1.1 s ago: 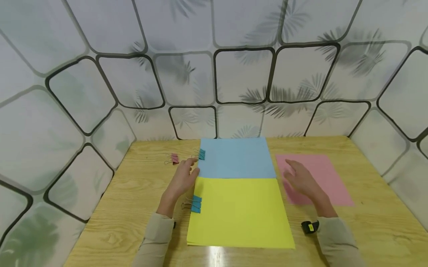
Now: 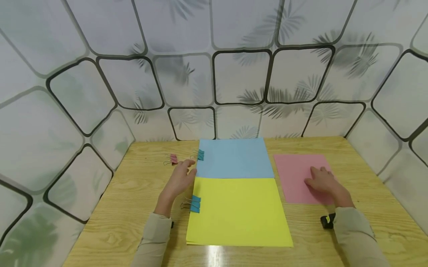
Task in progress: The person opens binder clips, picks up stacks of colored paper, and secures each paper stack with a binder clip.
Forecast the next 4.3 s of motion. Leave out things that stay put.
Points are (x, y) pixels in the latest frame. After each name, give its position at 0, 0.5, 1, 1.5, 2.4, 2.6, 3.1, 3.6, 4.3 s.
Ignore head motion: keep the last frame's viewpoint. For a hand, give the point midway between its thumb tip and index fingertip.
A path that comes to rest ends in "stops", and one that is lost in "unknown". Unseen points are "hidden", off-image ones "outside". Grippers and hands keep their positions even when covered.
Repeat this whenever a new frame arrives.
pink binder clip: (173, 159) (173, 159) hidden hidden (175, 159) (176, 158) (175, 157) (177, 150) (173, 147)
left hand: (196, 165) (191, 165) (181, 161) (177, 158) (167, 155) (168, 158) (166, 155) (167, 151) (168, 151)

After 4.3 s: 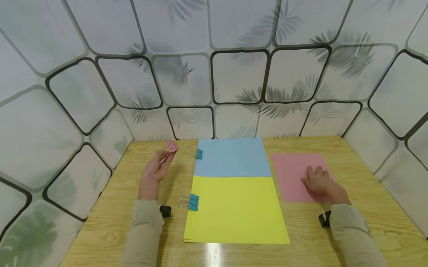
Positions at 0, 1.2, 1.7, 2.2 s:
pink binder clip: (172, 146) (163, 143) (168, 145) (168, 145)

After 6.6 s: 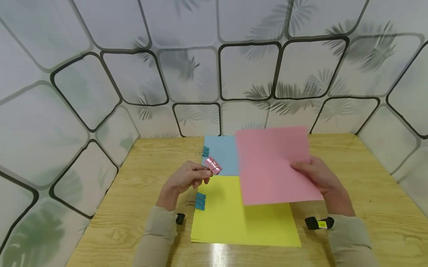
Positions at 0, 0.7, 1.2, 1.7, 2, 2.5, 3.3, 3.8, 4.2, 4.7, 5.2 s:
pink binder clip: (213, 165) (224, 178) (226, 182) (226, 182) (225, 181) (223, 175) (222, 171) (223, 168) (223, 168) (226, 165) (230, 161)
pink paper stack: (277, 165) (267, 177) (264, 180) (261, 181) (260, 180) (257, 177) (255, 174) (254, 173) (255, 172) (258, 170) (263, 166)
left hand: (210, 175) (216, 187) (219, 190) (219, 190) (219, 189) (218, 179) (214, 175) (215, 171) (216, 169) (219, 164) (223, 158)
right hand: (289, 162) (279, 170) (275, 173) (272, 173) (272, 173) (271, 172) (272, 173) (273, 171) (273, 171) (276, 170) (282, 167)

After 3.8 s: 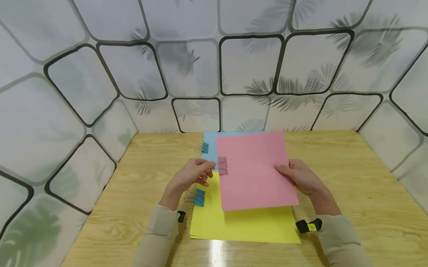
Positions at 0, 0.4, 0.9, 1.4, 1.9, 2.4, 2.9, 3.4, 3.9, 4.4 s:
pink binder clip: (223, 165) (223, 165) (226, 162) (231, 158) (239, 158) (252, 159) (262, 160) (271, 160) (279, 161) (286, 162)
pink paper stack: (255, 170) (256, 169) (259, 167) (264, 163) (272, 164) (284, 164) (295, 165) (304, 165) (312, 165) (318, 166)
left hand: (215, 168) (216, 166) (219, 161) (223, 155) (231, 155) (242, 160) (252, 159) (261, 160) (269, 160) (275, 162)
right hand: (273, 169) (274, 168) (277, 167) (283, 164) (292, 164) (303, 163) (313, 162) (322, 162) (331, 162) (338, 163)

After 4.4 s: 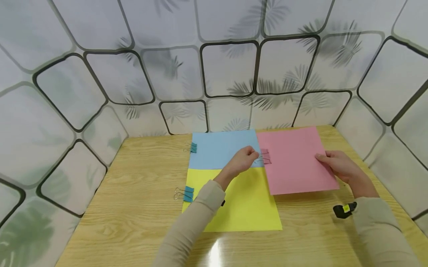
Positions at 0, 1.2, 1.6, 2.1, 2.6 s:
pink binder clip: (265, 156) (279, 159) (280, 159) (280, 159) hidden
pink paper stack: (296, 159) (307, 163) (309, 164) (309, 164) hidden
left hand: (256, 156) (270, 158) stops
right hand: (314, 155) (326, 157) stops

